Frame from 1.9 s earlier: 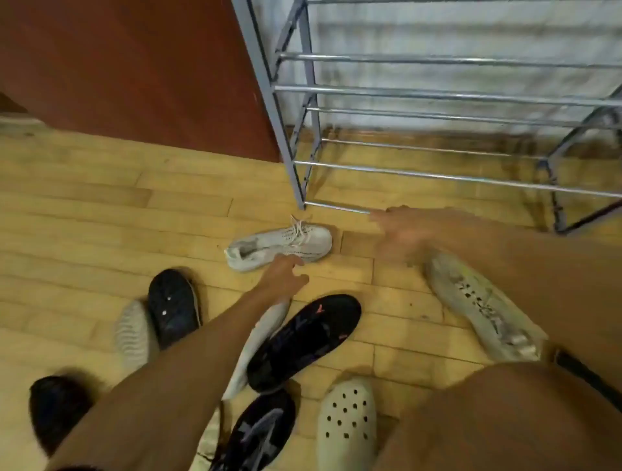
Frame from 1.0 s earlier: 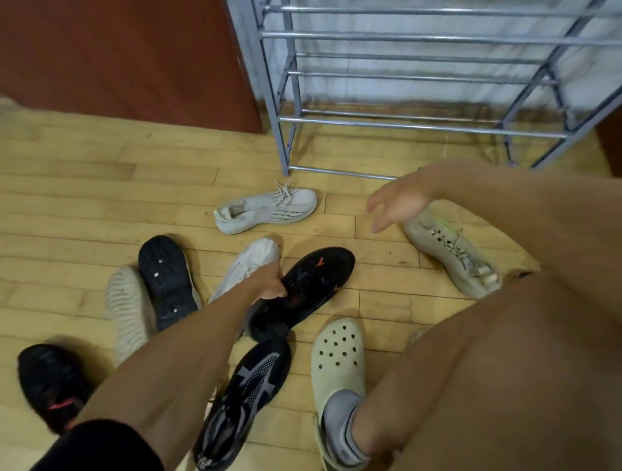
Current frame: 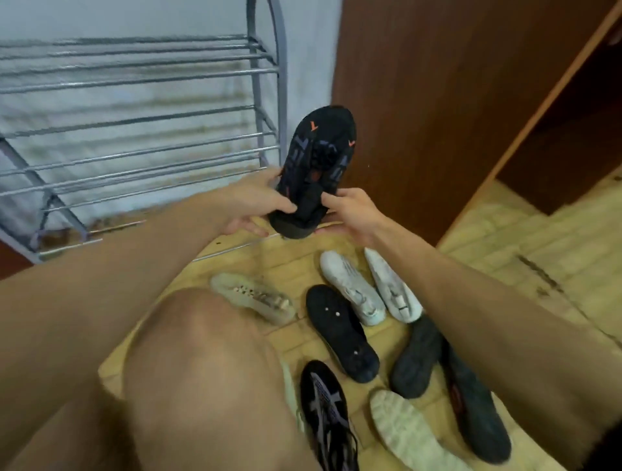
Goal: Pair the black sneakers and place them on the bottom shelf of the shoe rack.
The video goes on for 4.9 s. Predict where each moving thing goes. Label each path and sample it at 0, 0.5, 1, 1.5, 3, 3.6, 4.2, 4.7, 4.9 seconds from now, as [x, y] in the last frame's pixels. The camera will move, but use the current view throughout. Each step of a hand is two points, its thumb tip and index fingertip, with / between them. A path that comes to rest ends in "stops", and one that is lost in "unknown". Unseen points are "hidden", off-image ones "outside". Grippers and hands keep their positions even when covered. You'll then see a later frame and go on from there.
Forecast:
black sneaker with orange marks: [314, 173] [356, 248] [379, 311] [302, 291] [368, 310] [346, 307] [361, 306] [370, 311] [355, 306]
black sneaker with orange marks: [416, 357] [416, 357] [416, 357] [416, 357] [421, 343] [416, 340] [419, 332] stops
black sneaker with green stripes: [341, 332] [341, 332] [341, 332] [344, 329] [357, 366] stops
black sneaker with red heel: [476, 406] [476, 406] [476, 406] [476, 406] [476, 406] [476, 406] [447, 334] [438, 347] [436, 351]
left hand: [296, 207]/[295, 178] [341, 305]/[347, 289] [354, 348]/[358, 336] [294, 332]/[290, 321] [344, 334]/[348, 328] [322, 336]/[323, 324] [340, 336]/[343, 323] [349, 342]/[349, 330] [331, 337]/[334, 323]
right hand: [316, 197]/[310, 203] [402, 260]/[394, 273] [417, 377]/[417, 375] [352, 366]/[369, 347] [398, 369]/[404, 367] [387, 371]/[404, 356] [430, 386]/[467, 365] [422, 379]/[448, 371] [428, 383]/[442, 376]

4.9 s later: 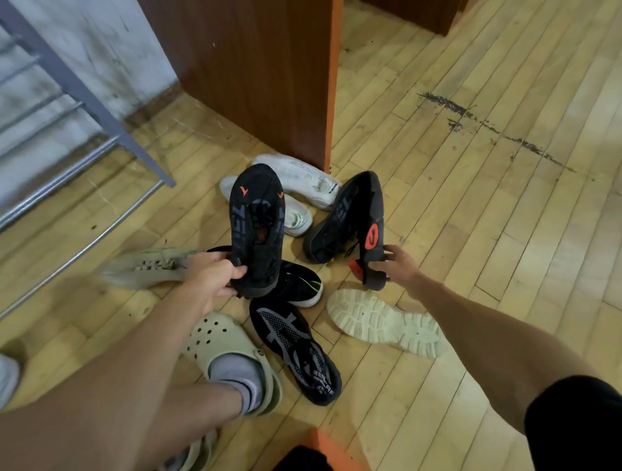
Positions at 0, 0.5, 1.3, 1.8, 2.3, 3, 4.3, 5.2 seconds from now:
black sneaker with orange marks: [257, 229] [262, 237] [170, 260] [218, 262] [249, 251] [235, 224] [129, 238] [96, 198]
black sneaker with orange marks: [332, 226] [332, 226] [332, 226] [332, 226] [332, 226] [336, 219] [158, 217] [93, 164]
black sneaker with green stripes: [292, 284] [292, 284] [263, 274] [283, 279] [302, 294] stops
black sneaker with red heel: [367, 230] [400, 230] stops
left hand: [246, 274]/[245, 257] [244, 284]/[246, 267] [165, 312]/[161, 300] [206, 301]/[203, 295] [237, 295]/[235, 285] [228, 277]/[225, 262] [124, 264]/[115, 265] [85, 211]/[87, 215]
right hand: [368, 264]/[381, 250] [402, 269]/[413, 249] [291, 300]/[320, 279] [313, 291]/[325, 290] [362, 292]/[359, 296] [319, 245]/[327, 244] [194, 224]/[203, 222] [134, 179]/[134, 169]

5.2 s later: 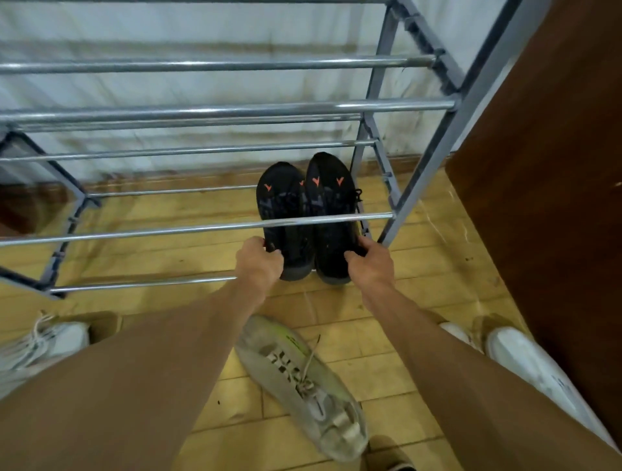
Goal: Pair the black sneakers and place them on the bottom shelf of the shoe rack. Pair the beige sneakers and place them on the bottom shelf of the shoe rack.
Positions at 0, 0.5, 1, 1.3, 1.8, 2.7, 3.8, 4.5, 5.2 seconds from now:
black sneaker with orange marks: [332, 216] [334, 229] stops
beige sneaker with lime stripe: [302, 387] [302, 387] [302, 387] [302, 387] [293, 387] hidden hidden hidden outside
left hand: [276, 248]/[272, 247] [287, 282]/[280, 274] [344, 405]/[348, 389] outside [237, 459]/[253, 453] unknown
right hand: [348, 247]/[353, 232] [367, 290]/[370, 269] [476, 444]/[460, 417] outside/[449, 454] [319, 424]/[344, 380] unknown

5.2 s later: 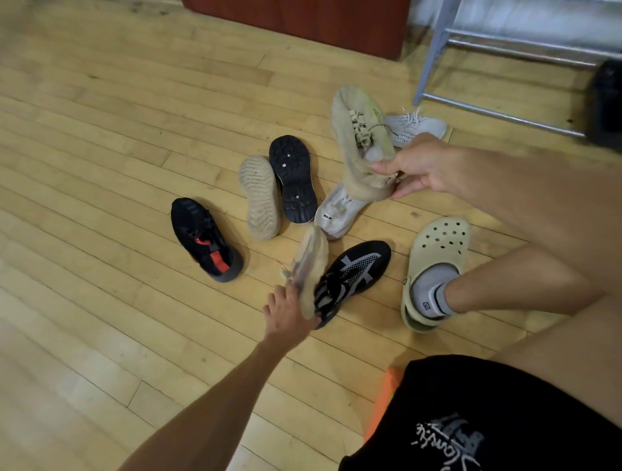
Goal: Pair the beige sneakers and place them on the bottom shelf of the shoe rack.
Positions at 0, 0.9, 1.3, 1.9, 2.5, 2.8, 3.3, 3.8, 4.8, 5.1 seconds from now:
beige sneaker with lime stripe: [363, 142] [390, 166] [370, 169] [367, 179] [371, 199] [372, 205] [394, 193] [500, 123] [517, 73] [517, 74]
beige sneaker with lime stripe: [260, 196] [260, 196] [260, 196] [265, 184] [318, 198] [320, 214] [336, 210] [440, 120] [483, 62] [485, 59]
chunky cream-soled sneaker: [308, 270] [290, 278] [281, 295] stops
left hand: [317, 317]/[300, 290] [283, 289]/[287, 301] [279, 228]/[265, 224] [291, 218]/[262, 224] [309, 246]/[311, 212] [303, 229]/[292, 230] [323, 250]/[320, 242] [418, 153]/[412, 150] [459, 80]/[460, 82] [465, 78]/[461, 80]
right hand: [366, 171]/[379, 164] [404, 195]/[415, 180] [378, 194]/[391, 182] [369, 197]/[378, 190] [370, 216]/[388, 210] [379, 230]/[390, 225] [405, 205]/[413, 194] [516, 145]/[519, 140] [513, 95]/[512, 100] [515, 102]/[514, 106]

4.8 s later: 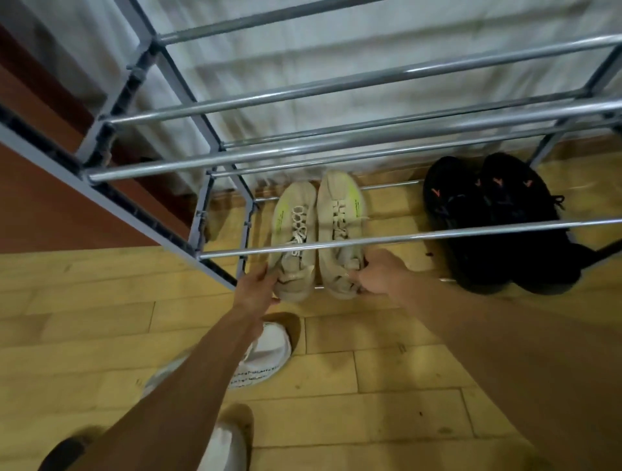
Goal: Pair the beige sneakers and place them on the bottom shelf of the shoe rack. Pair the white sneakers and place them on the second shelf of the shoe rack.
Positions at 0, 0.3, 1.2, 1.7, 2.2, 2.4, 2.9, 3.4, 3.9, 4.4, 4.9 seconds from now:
white knit sneaker with green heel tab: [248, 357] [248, 357] [233, 351] [236, 359] [236, 413] outside hidden hidden outside outside outside
left hand: [276, 269]/[281, 267] [277, 276]/[279, 268] [156, 386]/[159, 387] [166, 400]/[162, 414] outside unknown
right hand: [349, 272]/[352, 269] [354, 285]/[357, 282] [318, 460]/[283, 415] outside/[307, 445] outside unknown

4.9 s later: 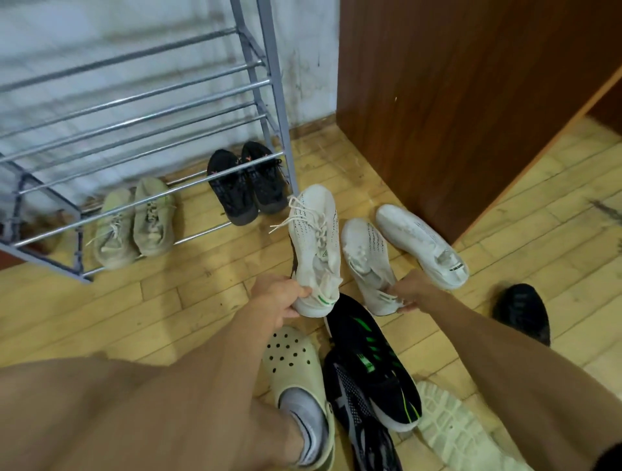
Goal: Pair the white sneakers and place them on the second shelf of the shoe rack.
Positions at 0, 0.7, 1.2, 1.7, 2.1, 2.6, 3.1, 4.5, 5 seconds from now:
white knit sneaker with green heel tab: [315, 250] [199, 175] [197, 143] [213, 147] stops
white knit sneaker with green heel tab: [370, 265] [271, 180] [239, 131] [249, 133] [251, 138] stops
white sneaker with black lettering: [422, 245] [422, 245] [422, 245] [422, 245] [422, 245] [422, 245] [414, 246] outside outside
left hand: [313, 294]/[304, 288] [203, 205]/[198, 210] [195, 161]/[198, 163] [207, 161]/[211, 165] [245, 159]/[248, 163] [384, 232]/[385, 233] [360, 258]/[363, 259] outside outside
right hand: [379, 294]/[393, 297] [303, 213]/[305, 204] [247, 153]/[263, 149] [261, 136]/[265, 143] [316, 180]/[316, 181] [457, 260]/[462, 259] [430, 272]/[458, 263] outside outside

